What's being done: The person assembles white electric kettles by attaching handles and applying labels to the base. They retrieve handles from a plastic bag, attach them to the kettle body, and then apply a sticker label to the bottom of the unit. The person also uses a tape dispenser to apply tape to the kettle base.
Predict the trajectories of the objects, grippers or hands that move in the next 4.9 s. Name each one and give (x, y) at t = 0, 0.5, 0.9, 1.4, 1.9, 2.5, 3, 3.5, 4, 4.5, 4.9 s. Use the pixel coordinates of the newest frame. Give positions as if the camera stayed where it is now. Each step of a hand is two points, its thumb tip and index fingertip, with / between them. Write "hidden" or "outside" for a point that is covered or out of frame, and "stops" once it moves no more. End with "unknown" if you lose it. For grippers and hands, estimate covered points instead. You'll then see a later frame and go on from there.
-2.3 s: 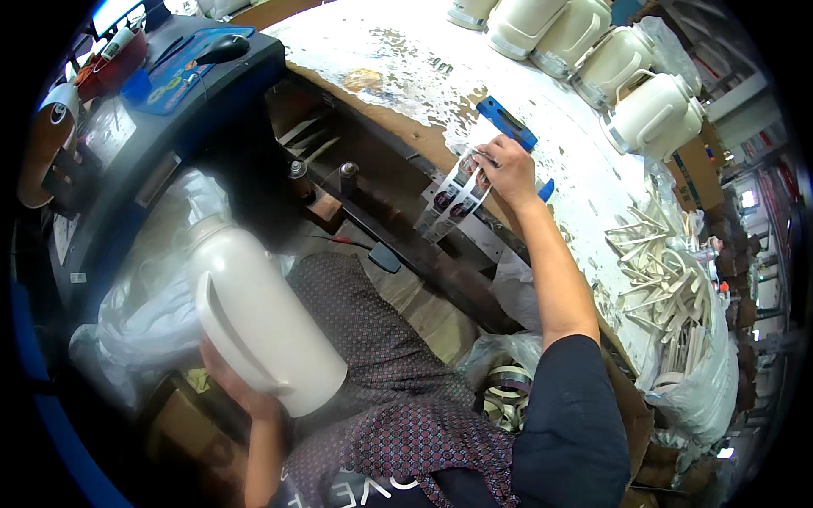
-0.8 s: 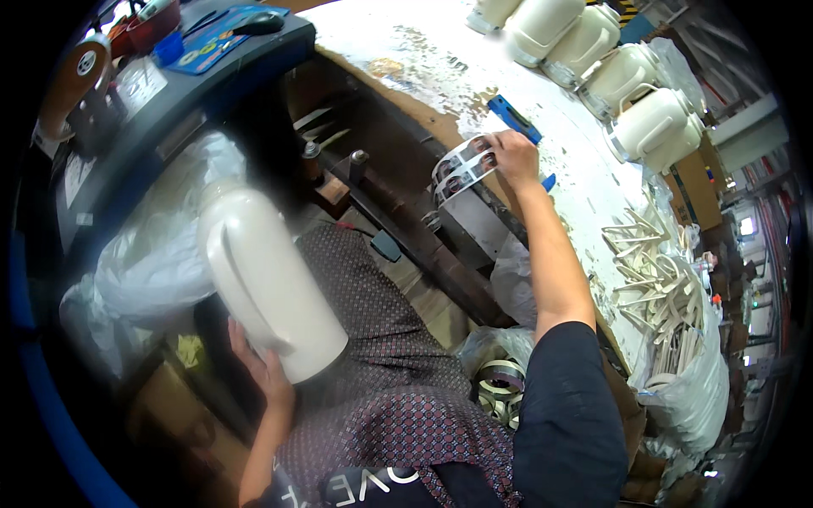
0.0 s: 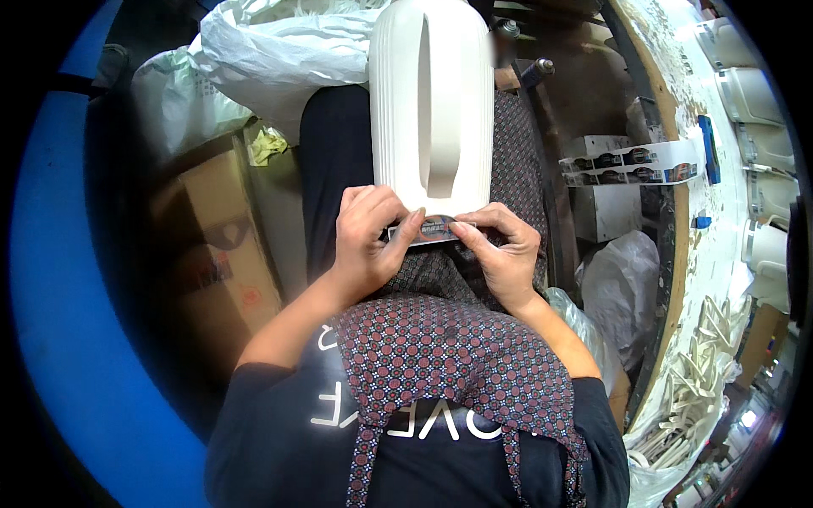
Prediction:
white kettle body: (432, 114) (435, 121) (436, 121) (427, 104) (438, 209) (479, 147) (388, 77) (407, 123) (385, 121) (429, 189) (468, 183)
white silicone sealing ring: hidden hidden hidden hidden hidden hidden hidden hidden outside (526, 157) (538, 173)
left hand: (418, 214)/(404, 227) (429, 212)/(413, 220) (430, 214)/(413, 221) (353, 78)/(327, 45) (369, 182)/outside (501, 202)/outside outside outside/(311, 17) (327, 2)/(314, 14) (463, 246)/(391, 217) (477, 250)/(463, 84)
right hand: (456, 227)/(460, 219) (464, 227)/(470, 219) (463, 225)/(473, 222) (405, 182)/(436, 123) (400, 216)/(461, 161) (547, 130)/(568, 92) unknown

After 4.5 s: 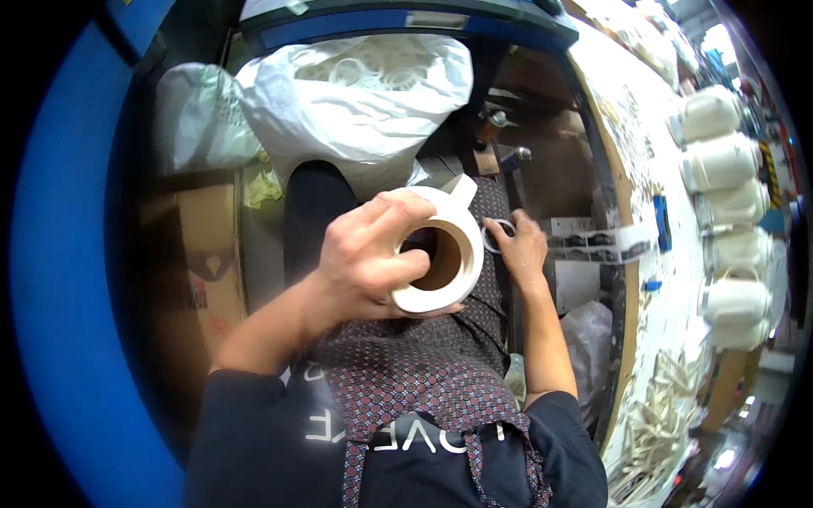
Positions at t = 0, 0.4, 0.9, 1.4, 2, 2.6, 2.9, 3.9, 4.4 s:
white kettle body: (429, 251) (459, 249) (450, 251) (432, 234) outside outside outside stops
white kettle body: hidden hidden hidden hidden outside (169, 56) (175, 67) (388, 225) (357, 224)
white silicone sealing ring: (498, 235) (507, 248) (457, 248) hidden hidden hidden hidden hidden hidden
left hand: (452, 295)/(405, 267) (461, 300)/(471, 180) (471, 290)/(471, 167) (446, 262)/(417, 228) outside (203, 133)/(187, 127) (179, 177)/(178, 150) (239, 103)/(295, 98) (236, 143)/(259, 133)
right hand: (492, 219)/(511, 223) (500, 262)/(508, 250) (474, 283)/(468, 268) (469, 319)/(462, 264) (583, 50)/(585, 41) outside outside (497, 388)/(512, 379) (485, 409)/(500, 401)

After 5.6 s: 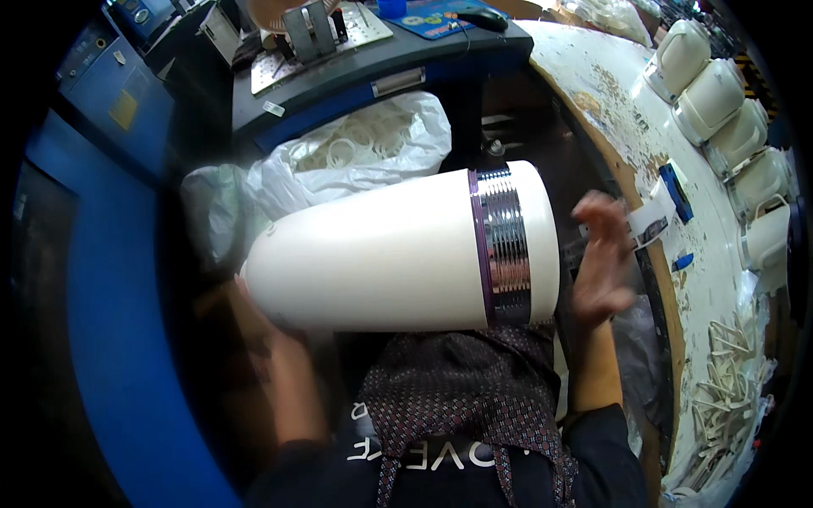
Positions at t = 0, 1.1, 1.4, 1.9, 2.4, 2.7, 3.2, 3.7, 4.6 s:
white kettle body: (371, 257) (514, 261) (529, 364) (482, 254) (547, 328) (511, 355) (428, 288) (431, 256) (305, 317)
kettle base with chrome band: (513, 244) (602, 222) hidden hidden hidden hidden hidden hidden hidden
white U-shaped carry handle: hidden hidden hidden (730, 340) (719, 231) (420, 316) (471, 152) (398, 188) (415, 194)
left hand: (242, 275)/(264, 251) (286, 268)/(258, 201) outside/(517, 505) (419, 220)/(403, 206) (476, 320)/(471, 223) (448, 349)/(439, 316) (425, 359)/(359, 300) (423, 430)/(414, 319) (401, 253)/(412, 235)
right hand: (624, 314)/(600, 198) (572, 217)/(556, 199) (464, 250)/(451, 253) (726, 336)/(730, 353) (694, 332)/(698, 313) (526, 334)/(540, 292) (494, 229)/(474, 260) (466, 249)/(456, 243) (495, 345)/(472, 300)

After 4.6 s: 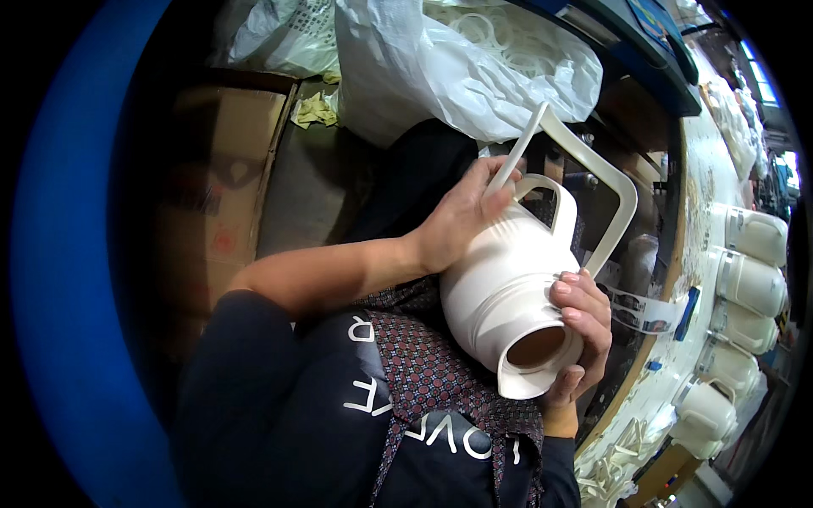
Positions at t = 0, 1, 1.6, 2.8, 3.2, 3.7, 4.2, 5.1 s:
white kettle body: (508, 292) (712, 455) (719, 402) stops
oval label sticker: hidden hidden hidden (572, 274) (497, 184) (503, 181) (498, 182) (497, 186)
kettle base with chrome band: hidden (657, 375) (684, 376) (690, 380) stops
white U-shaped carry handle: (587, 155) (670, 481) hidden hidden hidden hidden hidden hidden
left hand: (515, 194)/(517, 173) (518, 267)/(527, 271) (530, 269)/(543, 275) (504, 258)/(518, 248) (500, 257)/(498, 250) (505, 259)/(504, 253) (502, 258)/(502, 252) (508, 262)/(503, 256)
right hand: (571, 375)/(567, 308) (673, 465)/(668, 461) (691, 389)/(687, 406) (561, 288)/(573, 283) (509, 191)/(514, 185) (524, 196)/(529, 189) (518, 196)/(523, 190) (516, 199)/(521, 192)

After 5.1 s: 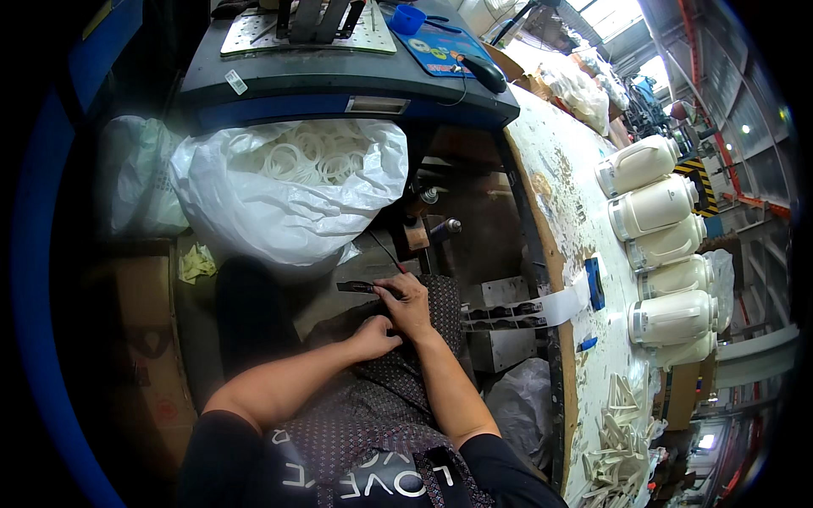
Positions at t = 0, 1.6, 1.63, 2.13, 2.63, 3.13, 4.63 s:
white kettle body: hidden hidden hidden (99, 415) (183, 401) (161, 386) (374, 306)
oval label sticker: (356, 287) (399, 262) (401, 262) (437, 246) (423, 245) (354, 245) (370, 385)
left hand: (400, 341)/(395, 337) (413, 339)/(422, 336) (413, 339)/(422, 336) (411, 362)/(417, 349) (178, 377)/(161, 358) (184, 357)/(167, 336) (348, 386)/(334, 384)
right hand: (377, 290)/(378, 282) (424, 269)/(416, 263) (425, 269)/(418, 263) (442, 259)/(434, 259) (436, 259)/(426, 255) (377, 253)/(369, 248) (393, 386)/(393, 381)

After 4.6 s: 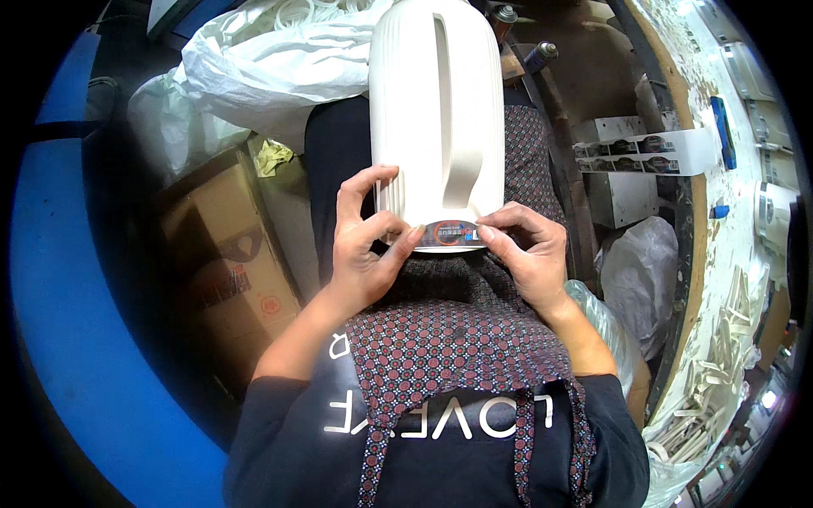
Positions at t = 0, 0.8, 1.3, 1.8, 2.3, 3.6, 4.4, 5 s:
white kettle body: (437, 124) (435, 125) (494, 119) (634, 417) (608, 469) (431, 138) (590, 308) (665, 428)
white silicone sealing ring: hidden hidden hidden hidden hidden hidden (530, 170) (582, 198)
left hand: (421, 238)/(403, 236) (415, 225)/(396, 234) (375, 188)/(329, 117) (370, 57)/outside (398, 222)/outside (439, 171)/(411, 161) (433, 186)/(361, 146) (556, 250)/(552, 66)
right hand: (481, 234)/(480, 228) (481, 228)/(484, 225) (401, 173)/(447, 95) (448, 77)/(470, 28) (376, 229)/(429, 186) (356, 39)/(359, 34) (520, 171)/(543, 160) (584, 235)/(588, 192)

